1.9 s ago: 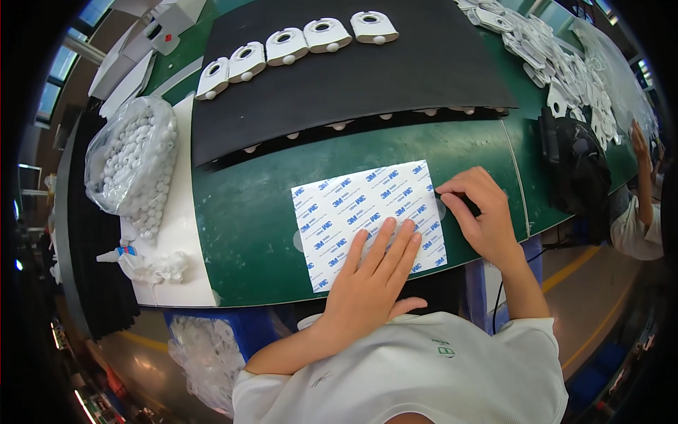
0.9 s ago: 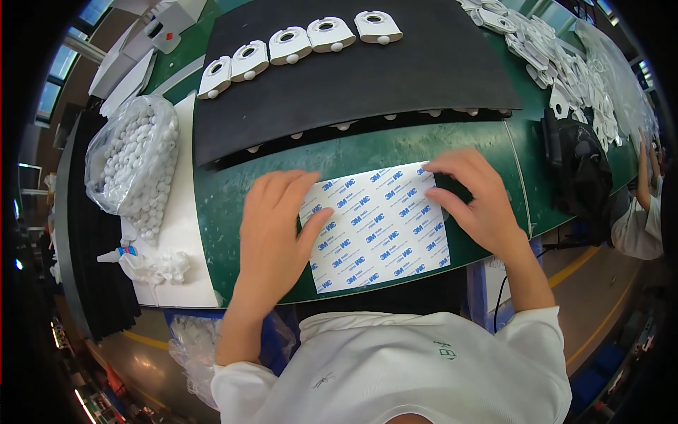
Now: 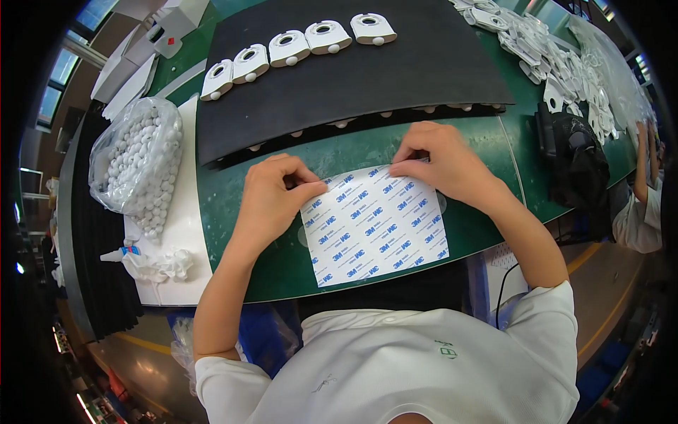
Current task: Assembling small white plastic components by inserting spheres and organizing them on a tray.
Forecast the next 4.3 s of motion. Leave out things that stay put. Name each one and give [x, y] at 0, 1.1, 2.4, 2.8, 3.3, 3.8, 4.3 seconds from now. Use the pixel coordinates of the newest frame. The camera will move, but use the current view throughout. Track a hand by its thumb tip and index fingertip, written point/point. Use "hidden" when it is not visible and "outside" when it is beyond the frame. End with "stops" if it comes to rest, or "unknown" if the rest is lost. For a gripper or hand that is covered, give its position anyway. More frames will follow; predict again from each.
left hand: [320, 188]/[314, 186] [343, 192]/[331, 187] [268, 222]/[285, 207] [320, 251]/[334, 234] [249, 212]/[259, 202] [222, 235]/[235, 228] [219, 260]/[230, 246]
right hand: [396, 172]/[401, 165] [375, 186]/[381, 173] [428, 205]/[421, 193] [445, 224]/[436, 201] [495, 173]/[486, 170] [491, 165]/[489, 149] [488, 172]/[488, 157]

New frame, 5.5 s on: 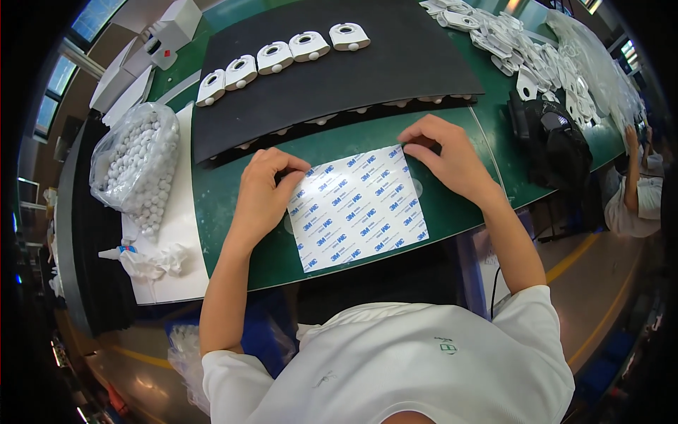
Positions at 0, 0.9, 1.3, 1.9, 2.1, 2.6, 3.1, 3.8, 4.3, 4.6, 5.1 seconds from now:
translucent round sticker: [414, 189] [415, 188] [421, 165] [412, 183] stops
left hand: [299, 176]/[302, 171] [401, 291]/[385, 225] [405, 284]/[386, 224] [411, 273]/[388, 220] [411, 273]/[388, 220] [410, 270]/[390, 222] [408, 271]/[388, 221] [440, 242]/[422, 211] [412, 297]/[412, 291] [280, 263]/[278, 253] [277, 263]/[275, 257]
right hand: [411, 152]/[408, 143] [420, 196]/[424, 182] [428, 162]/[426, 143] [408, 179]/[410, 158] [408, 181]/[409, 156] [421, 166]/[426, 149] [440, 200]/[426, 191] [448, 190]/[433, 182] [452, 189]/[431, 181] [456, 188]/[438, 182] [456, 199]/[450, 201]

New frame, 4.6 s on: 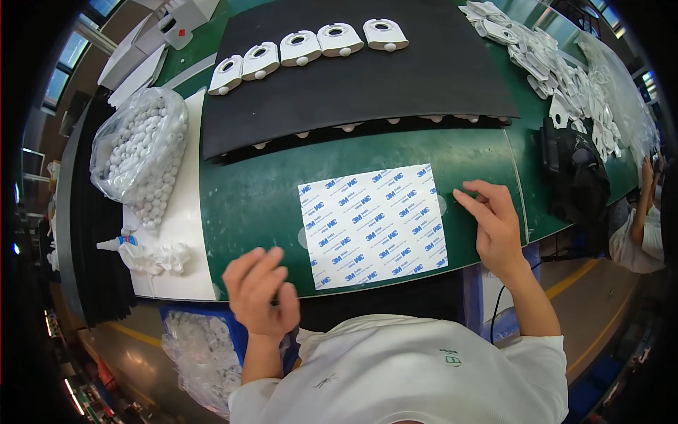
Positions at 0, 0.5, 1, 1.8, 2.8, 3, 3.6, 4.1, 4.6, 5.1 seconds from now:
white glue bottle with blue label: [124, 243] [124, 243] [124, 243] [117, 233] [403, 239] [423, 204] [406, 163] [406, 172] [410, 164] [421, 152]
white glue bottle cap: [106, 245] [106, 245] [106, 245] [98, 238] [363, 230] [299, 183] [313, 129] [328, 140] [326, 138] [315, 134]
left hand: [290, 277]/[290, 269] [287, 277]/[285, 269] [287, 274]/[285, 269] [100, 232]/[97, 235] [360, 271]/[376, 247] [314, 211]/[308, 205] [320, 135]/[307, 116] [335, 148]/[321, 133] [330, 144]/[320, 130] [308, 135]/[310, 125]
right hand: [479, 213]/[463, 206] [477, 224]/[472, 227] [486, 239]/[491, 246] [493, 205]/[487, 210] [401, 270]/[385, 229] [406, 235]/[416, 207] [385, 187]/[406, 168] [375, 193]/[400, 177] [382, 179]/[405, 169] [411, 149]/[421, 152]

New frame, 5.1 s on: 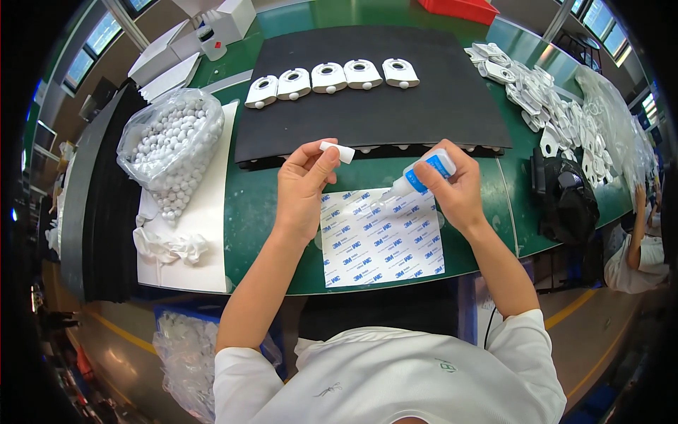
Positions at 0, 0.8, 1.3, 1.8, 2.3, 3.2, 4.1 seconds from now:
white glue bottle with blue label: [425, 174] [414, 181] stops
white glue bottle cap: [338, 152] [346, 156] [346, 156] stops
left hand: [335, 149]/[336, 142] [344, 155]/[343, 147] [345, 155]/[343, 147] [347, 157]/[344, 148] stops
right hand: [417, 166]/[425, 171] [396, 184]/[416, 182] [397, 183]/[417, 181] stops

